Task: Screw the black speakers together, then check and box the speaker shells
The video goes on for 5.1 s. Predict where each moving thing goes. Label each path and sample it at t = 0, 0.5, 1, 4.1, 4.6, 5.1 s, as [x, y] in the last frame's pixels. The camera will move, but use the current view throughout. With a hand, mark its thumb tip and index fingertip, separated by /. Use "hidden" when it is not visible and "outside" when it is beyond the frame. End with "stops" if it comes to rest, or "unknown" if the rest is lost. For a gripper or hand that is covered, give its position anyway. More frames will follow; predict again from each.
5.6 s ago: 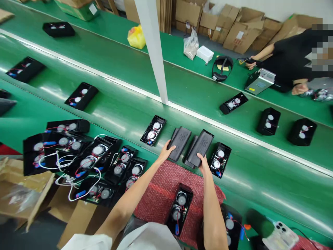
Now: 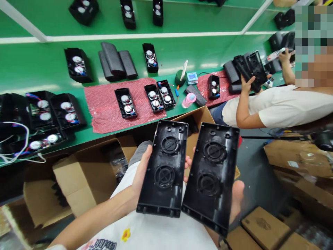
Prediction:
black speaker shell: [164, 168] [170, 164] [181, 157] hidden hidden hidden
black speaker shell: [212, 176] [214, 174] [210, 165] hidden hidden hidden
black speaker shell: hidden hidden hidden [135, 177] [135, 177] [128, 177]
left hand: [154, 143]/[183, 153] [160, 147]/[185, 154] [182, 163]/[183, 142] [135, 182]/[137, 179] unknown
right hand: [240, 179]/[196, 154] [238, 178]/[195, 159] [200, 174]/[209, 150] [117, 179]/[118, 179] [129, 179]/[129, 174] [117, 183]/[120, 176]

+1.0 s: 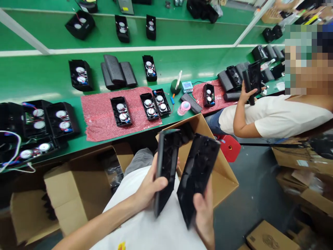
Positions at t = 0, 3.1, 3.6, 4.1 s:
black speaker shell: hidden [131, 187] [131, 187] [123, 187]
left hand: [164, 177]/[172, 153] [128, 193]/[130, 190] unknown
right hand: [185, 188]/[198, 161] [110, 190]/[110, 189] [124, 189]/[124, 184] [110, 194]/[113, 186]

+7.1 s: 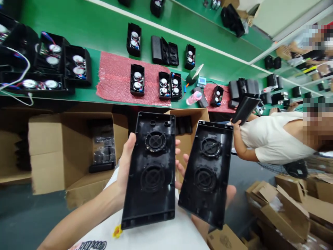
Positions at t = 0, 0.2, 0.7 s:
black speaker shell: [151, 169] [153, 171] [169, 156]
black speaker shell: [207, 172] [209, 174] [180, 157]
left hand: [134, 134]/[174, 143] [137, 138]/[176, 144] [175, 158]/[172, 133]
right hand: [228, 184]/[194, 154] [233, 185]/[194, 154] [166, 176]/[186, 149]

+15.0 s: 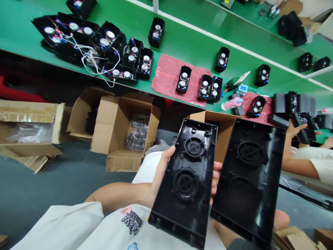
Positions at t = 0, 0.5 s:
black speaker shell: [186, 181] [185, 167]
left hand: [177, 143]/[217, 166] [172, 137]/[202, 152]

